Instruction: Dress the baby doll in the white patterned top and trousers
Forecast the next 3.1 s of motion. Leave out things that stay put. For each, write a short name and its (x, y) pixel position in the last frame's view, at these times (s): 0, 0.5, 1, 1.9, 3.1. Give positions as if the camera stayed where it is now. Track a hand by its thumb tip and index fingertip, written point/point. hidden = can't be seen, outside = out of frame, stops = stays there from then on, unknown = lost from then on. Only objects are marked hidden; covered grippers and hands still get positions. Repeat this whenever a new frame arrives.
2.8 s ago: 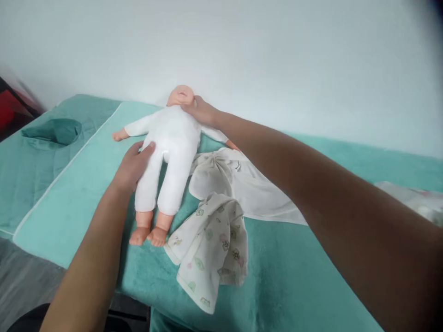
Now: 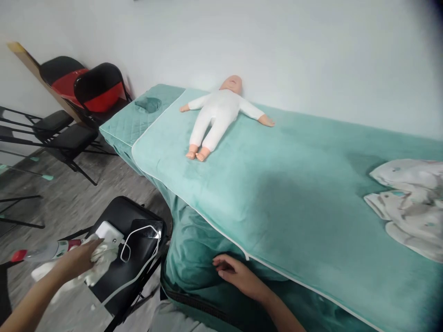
bundle of cream baby clothes with green print: (89, 263) (127, 230) (126, 228) (127, 229) (136, 226)
left hand: (87, 263)/(103, 242) (130, 237)/(142, 225) (131, 234)/(142, 223) (130, 232)/(140, 221) unknown
right hand: (218, 271)/(212, 262) (219, 262)/(217, 261) (221, 256)/(219, 257) (223, 258)/(220, 256) (405, 237)/(424, 222)

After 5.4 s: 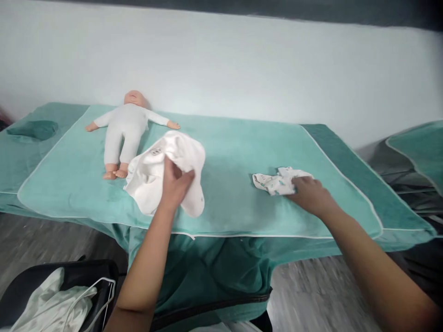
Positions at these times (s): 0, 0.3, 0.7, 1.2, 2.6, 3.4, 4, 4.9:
white patterned baby top: (166, 172) (187, 181) (194, 178) (192, 174) (210, 155) (200, 172) (200, 160) (204, 160)
white patterned baby trousers: (281, 182) (292, 185) stops
left hand: (195, 166)/(186, 148) (211, 182)/(210, 163) (168, 170)/(165, 163) (169, 162)/(164, 158) (161, 146)/(161, 141) (188, 163)/(189, 158) (190, 141)/(186, 132) (189, 144)/(183, 139)
right hand: (287, 191)/(292, 190) (237, 186)/(236, 171) (217, 155)/(216, 157) (207, 180)/(212, 172) (271, 142)/(259, 132) (198, 154)/(197, 147) (206, 144)/(206, 135) (244, 148)/(243, 146)

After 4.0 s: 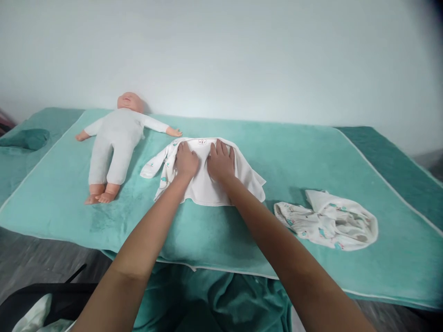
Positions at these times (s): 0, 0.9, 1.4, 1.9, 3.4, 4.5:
left hand: (191, 152)/(188, 141) (190, 156)/(184, 148) (203, 168)/(198, 156) (203, 167)/(201, 156) unknown
right hand: (211, 156)/(212, 143) (261, 163)/(259, 159) (264, 163)/(264, 167) (269, 147)/(272, 140) (240, 153)/(237, 147) (196, 149)/(193, 147)

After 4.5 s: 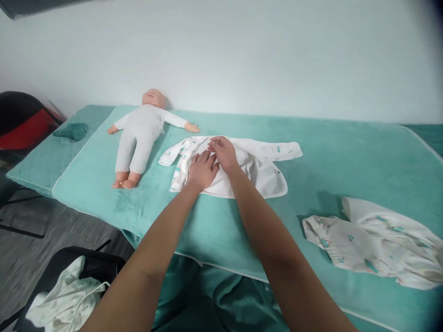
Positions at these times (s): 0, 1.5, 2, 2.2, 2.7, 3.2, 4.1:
white patterned baby top: (227, 167) (216, 168) (222, 168) (224, 168) (224, 168) (222, 167) (219, 168)
left hand: (216, 163)/(216, 156) (181, 183)/(183, 179) (171, 162)/(171, 149) (170, 157)/(172, 149) (166, 158)/(172, 150) (191, 170)/(189, 159) (164, 180)/(169, 187)

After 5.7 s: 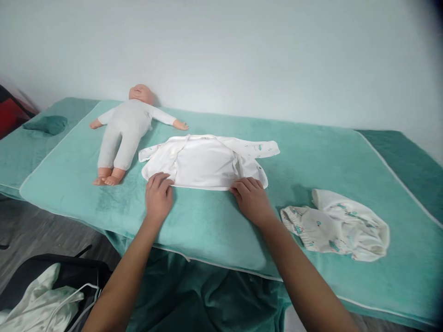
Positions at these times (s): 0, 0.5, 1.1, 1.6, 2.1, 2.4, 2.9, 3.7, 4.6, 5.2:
left hand: (168, 186)/(175, 184) (167, 185)/(174, 184) (167, 185)/(174, 183) (166, 191)/(176, 189) (192, 145)/(194, 140) (195, 144)/(194, 136) (199, 156)/(191, 147) (203, 180)/(207, 177) (198, 182)/(203, 179) (197, 182)/(203, 178)
right hand: (231, 188)/(230, 190) (235, 192)/(235, 192) (237, 193)/(237, 194) (231, 186)/(228, 182) (209, 148)/(216, 139) (210, 147)/(218, 138) (203, 156)/(210, 144) (206, 176)/(205, 165) (205, 182)/(199, 170) (205, 183)/(199, 171)

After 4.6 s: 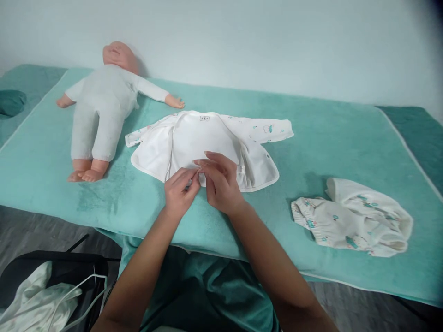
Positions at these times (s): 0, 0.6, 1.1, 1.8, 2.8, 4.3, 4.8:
right hand: (207, 177)/(200, 165) (207, 178)/(200, 166) (202, 179)/(192, 168) (203, 173)/(204, 151) (203, 172)/(211, 138) (203, 173)/(206, 147) (204, 172)/(207, 147)

